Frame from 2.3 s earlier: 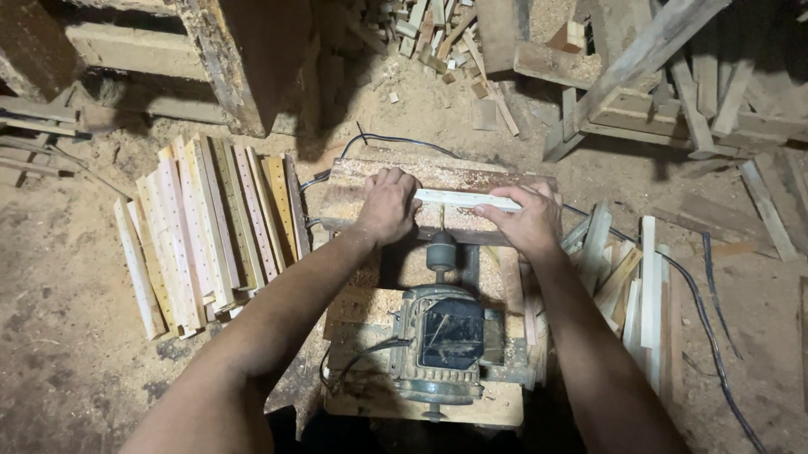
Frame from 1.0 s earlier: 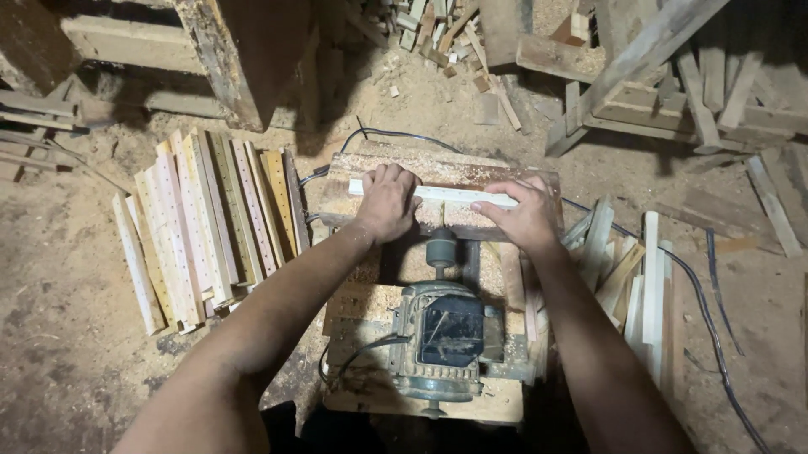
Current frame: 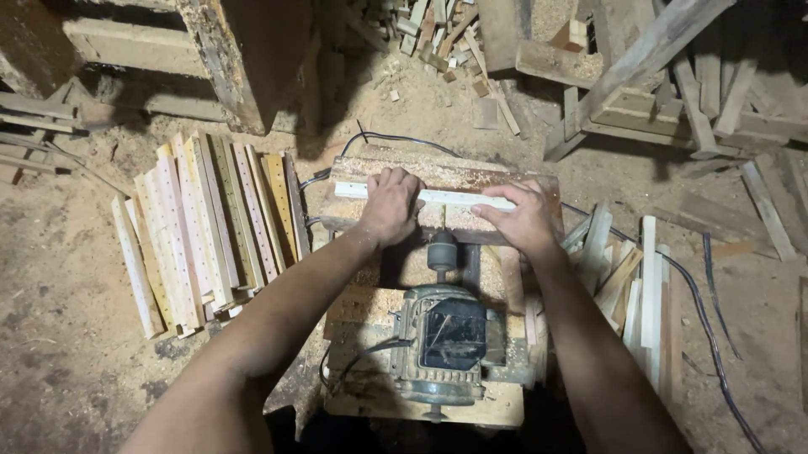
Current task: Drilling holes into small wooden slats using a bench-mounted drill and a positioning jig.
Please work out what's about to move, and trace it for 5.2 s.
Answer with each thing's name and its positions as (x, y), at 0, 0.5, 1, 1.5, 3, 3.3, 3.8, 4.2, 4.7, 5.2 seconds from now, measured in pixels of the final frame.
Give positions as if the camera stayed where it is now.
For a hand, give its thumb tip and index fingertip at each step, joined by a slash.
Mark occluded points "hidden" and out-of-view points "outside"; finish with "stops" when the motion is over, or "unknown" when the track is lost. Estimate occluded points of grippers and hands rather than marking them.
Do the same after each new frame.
pale wooden slat: (427, 195) (415, 191) (411, 194) (401, 189) (383, 189) (382, 194) (371, 188) stops
left hand: (423, 205)/(418, 197) (426, 202)/(422, 190) (424, 203)/(420, 194) (424, 204)/(420, 191) (426, 201)/(421, 191) (425, 207)/(421, 196) (423, 203)/(420, 190) (423, 202)/(418, 194) (422, 207)/(417, 197) (362, 205)/(354, 190)
right hand: (480, 214)/(488, 198) (470, 209)/(478, 193) (471, 210)/(480, 195) (468, 207)/(476, 190) (465, 208)/(470, 191) (465, 211)/(469, 196) (459, 204)/(458, 186) (459, 206)/(459, 189) (459, 210)/(459, 192) (458, 203)/(459, 184)

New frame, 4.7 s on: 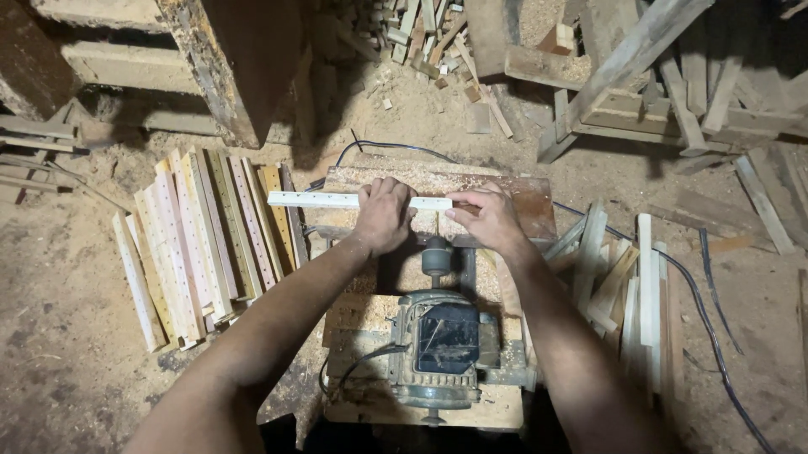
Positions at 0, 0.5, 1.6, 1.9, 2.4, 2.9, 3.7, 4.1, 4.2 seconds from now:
pale wooden slat: (361, 201) (365, 199) (167, 242) stops
pale wooden slat: (588, 253) (588, 253) (588, 253) (588, 253) (588, 253) (588, 253) (576, 264) (602, 267) (623, 255)
left hand: (415, 213)/(409, 203) (355, 213)/(346, 199) (170, 255)/(159, 261) (199, 262)/(183, 258) (390, 224)/(389, 201) (626, 338)/(608, 308) (617, 358)/(594, 345) (644, 357)/(614, 344) (658, 339)/(620, 327)
right hand: (450, 215)/(450, 197) (449, 208)/(450, 189) (158, 324)/(172, 315) (168, 336)/(179, 305) (416, 254)/(425, 217) (620, 312)/(630, 300) (586, 313)/(591, 311) (608, 313)/(609, 302) (612, 297)/(611, 284)

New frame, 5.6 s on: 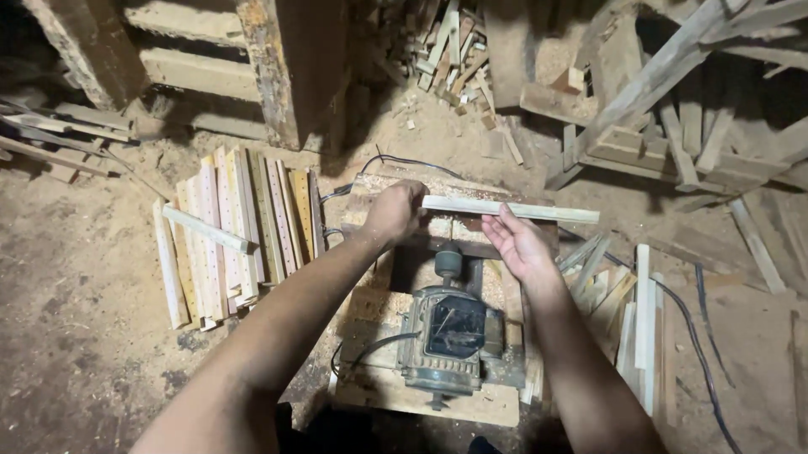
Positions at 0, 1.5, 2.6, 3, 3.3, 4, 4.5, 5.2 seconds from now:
left hand: (422, 211)/(419, 206) (436, 213)/(439, 203) (436, 214)/(439, 208) (439, 213)/(445, 196) (437, 214)/(435, 202) (435, 216)/(431, 207) (429, 209)/(426, 201) (428, 215)/(422, 206)
right hand: (499, 205)/(496, 212) (473, 217)/(483, 205) (474, 220)/(484, 205) (475, 217)/(482, 201) (477, 220)/(487, 204) (475, 221)/(487, 208) (484, 216)/(498, 201) (490, 223)/(501, 211)

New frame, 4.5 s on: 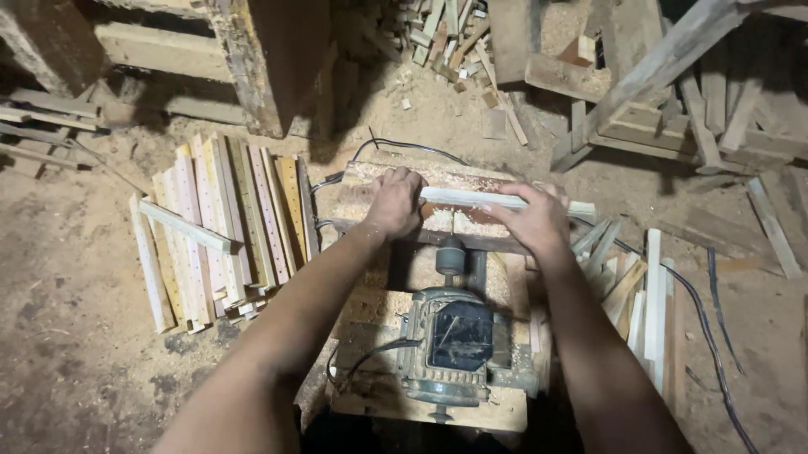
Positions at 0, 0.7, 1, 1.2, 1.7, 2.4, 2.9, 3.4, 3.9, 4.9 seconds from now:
pale wooden slat: (505, 202) (501, 205) (501, 208) (492, 201) (488, 203) (486, 204) (478, 200) (469, 201) (465, 199) (451, 202)

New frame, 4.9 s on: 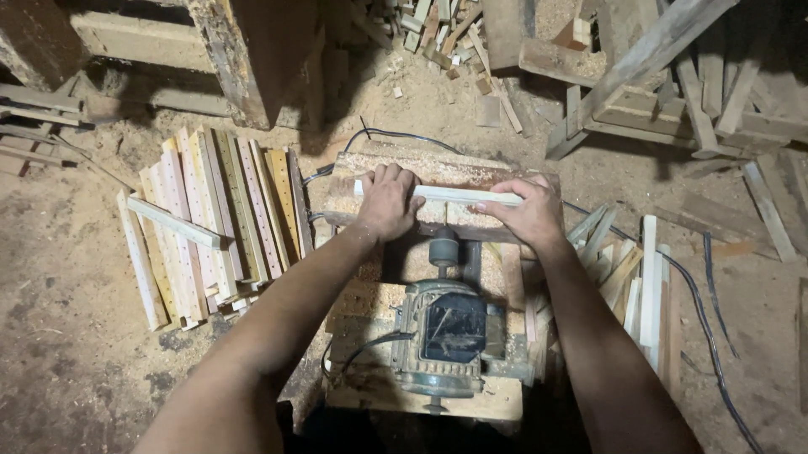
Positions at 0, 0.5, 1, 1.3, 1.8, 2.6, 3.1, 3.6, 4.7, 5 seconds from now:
pale wooden slat: (446, 194) (434, 189) (432, 192) (418, 189) (417, 189) (400, 188) (400, 190) (387, 184) (374, 184) (372, 185)
right hand: (481, 208)/(496, 192) (481, 204)/(492, 187) (479, 209)/(490, 193) (472, 206)/(483, 187) (472, 205)/(481, 188) (474, 203)/(482, 184) (474, 206)/(482, 189) (467, 202)/(471, 186) stops

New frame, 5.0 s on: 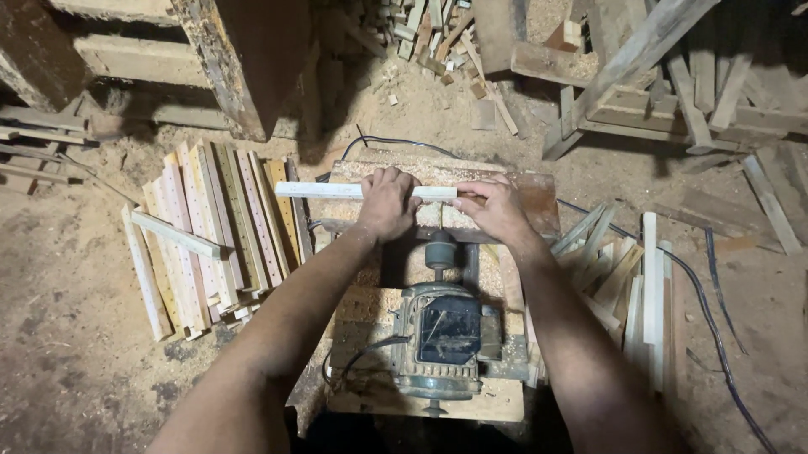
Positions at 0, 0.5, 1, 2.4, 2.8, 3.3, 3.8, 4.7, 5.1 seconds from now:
pale wooden slat: (366, 192) (366, 195) (389, 185) (518, 196) (517, 196) (517, 197) (516, 200) (505, 200) (500, 193)
left hand: (416, 203)/(413, 192) (418, 207)/(412, 197) (395, 200)/(390, 183) (426, 205)/(426, 195) (426, 206)/(426, 197) (428, 205)/(429, 194) (427, 205)/(428, 195) (421, 205)/(417, 197) (417, 200)/(411, 193)
right hand: (458, 205)/(459, 189) (457, 208)/(458, 192) (484, 195)/(479, 188) (473, 205)/(488, 194) (472, 205)/(487, 194) (472, 204)/(486, 194) (473, 207)/(487, 197) (459, 207)/(474, 197) (473, 205)/(488, 189)

